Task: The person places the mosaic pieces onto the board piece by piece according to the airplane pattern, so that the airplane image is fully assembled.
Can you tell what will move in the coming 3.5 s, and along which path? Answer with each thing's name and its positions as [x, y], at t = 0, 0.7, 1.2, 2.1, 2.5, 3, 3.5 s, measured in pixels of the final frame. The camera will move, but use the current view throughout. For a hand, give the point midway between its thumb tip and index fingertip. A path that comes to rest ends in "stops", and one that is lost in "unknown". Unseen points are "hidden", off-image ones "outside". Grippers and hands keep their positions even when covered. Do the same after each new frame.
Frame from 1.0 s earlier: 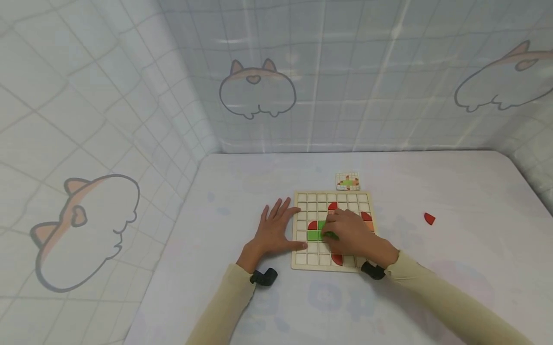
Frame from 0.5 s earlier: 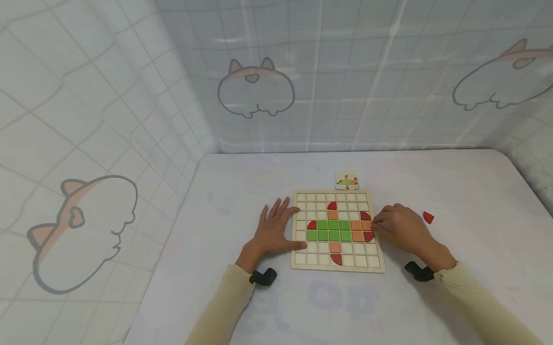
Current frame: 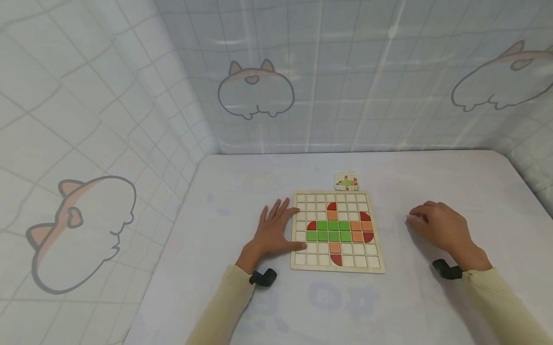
red quarter-circle mosaic piece: [429, 217] [431, 216] [389, 209] [305, 227] [300, 234] stops
right hand: [406, 221] [420, 220] [382, 214] [297, 225] [295, 234] [293, 238] [292, 239]

